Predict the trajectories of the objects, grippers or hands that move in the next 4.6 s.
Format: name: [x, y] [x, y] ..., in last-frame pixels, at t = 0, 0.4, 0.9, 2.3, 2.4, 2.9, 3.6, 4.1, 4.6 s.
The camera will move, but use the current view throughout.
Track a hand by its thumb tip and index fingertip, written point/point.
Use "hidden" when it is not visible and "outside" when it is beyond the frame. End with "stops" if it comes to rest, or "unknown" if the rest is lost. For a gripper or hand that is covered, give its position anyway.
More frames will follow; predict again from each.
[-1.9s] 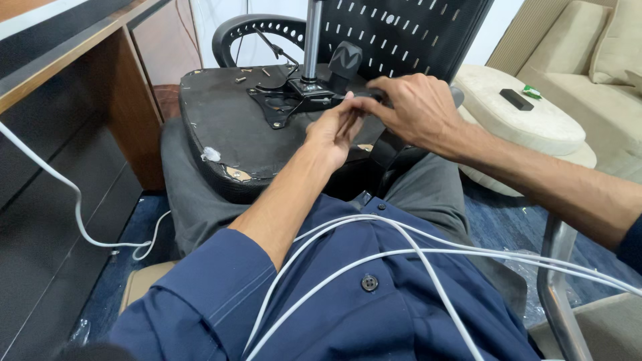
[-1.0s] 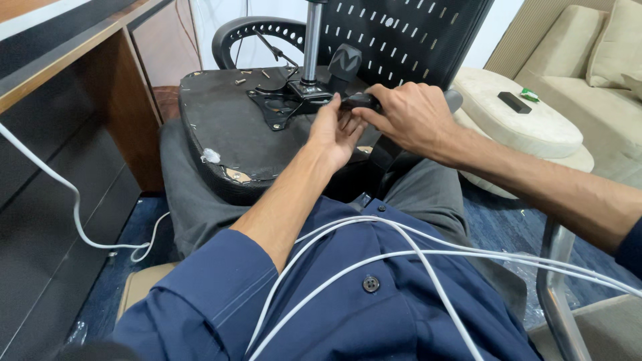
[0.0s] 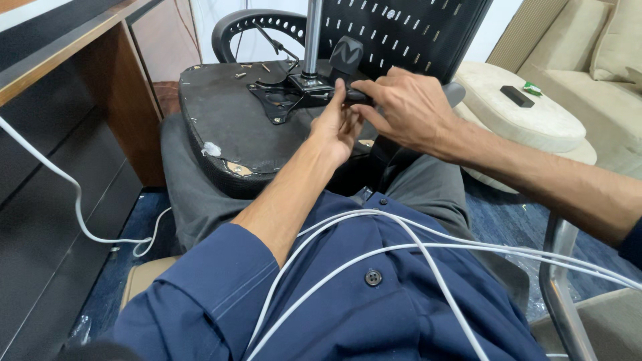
right hand: [356, 109]/[357, 82] [357, 113]/[361, 83] [358, 117]/[362, 86] [365, 106]/[396, 107] [357, 112]/[370, 78] [354, 113]/[372, 81] [365, 106]/[365, 79] [358, 111]/[358, 85] [362, 113]/[361, 85]

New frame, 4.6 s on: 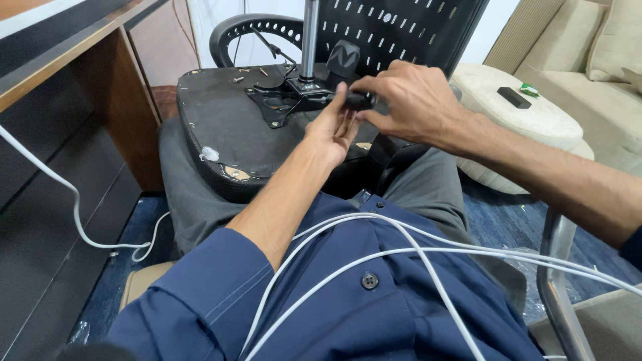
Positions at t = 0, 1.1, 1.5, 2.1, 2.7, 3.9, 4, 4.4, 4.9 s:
right hand: [360, 113]/[359, 86] [359, 113]/[361, 87] [356, 118]/[360, 82] [362, 114]/[360, 88] [359, 109]/[366, 86] [363, 104]/[388, 104] [360, 105]/[381, 91] [359, 102]/[387, 101] [359, 100]/[387, 94]

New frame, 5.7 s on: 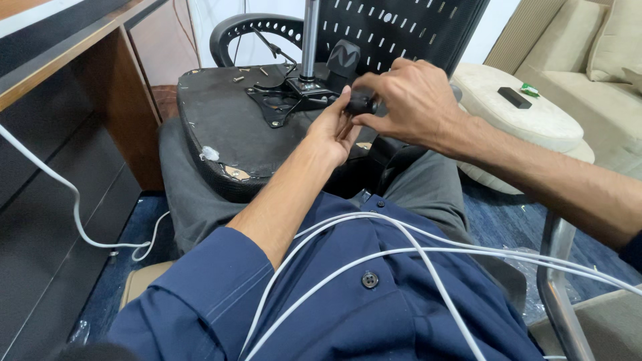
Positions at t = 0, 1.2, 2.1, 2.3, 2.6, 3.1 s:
left hand: [345, 91]/[351, 103] [339, 93]/[353, 97] [345, 97]/[352, 108] [340, 103]/[346, 109] [347, 105]/[353, 110] [349, 100]/[355, 113]
right hand: [357, 120]/[360, 88] [357, 107]/[383, 98] [362, 126]/[363, 92] [360, 108]/[382, 100] [352, 122]/[365, 89] [353, 132]/[364, 95]

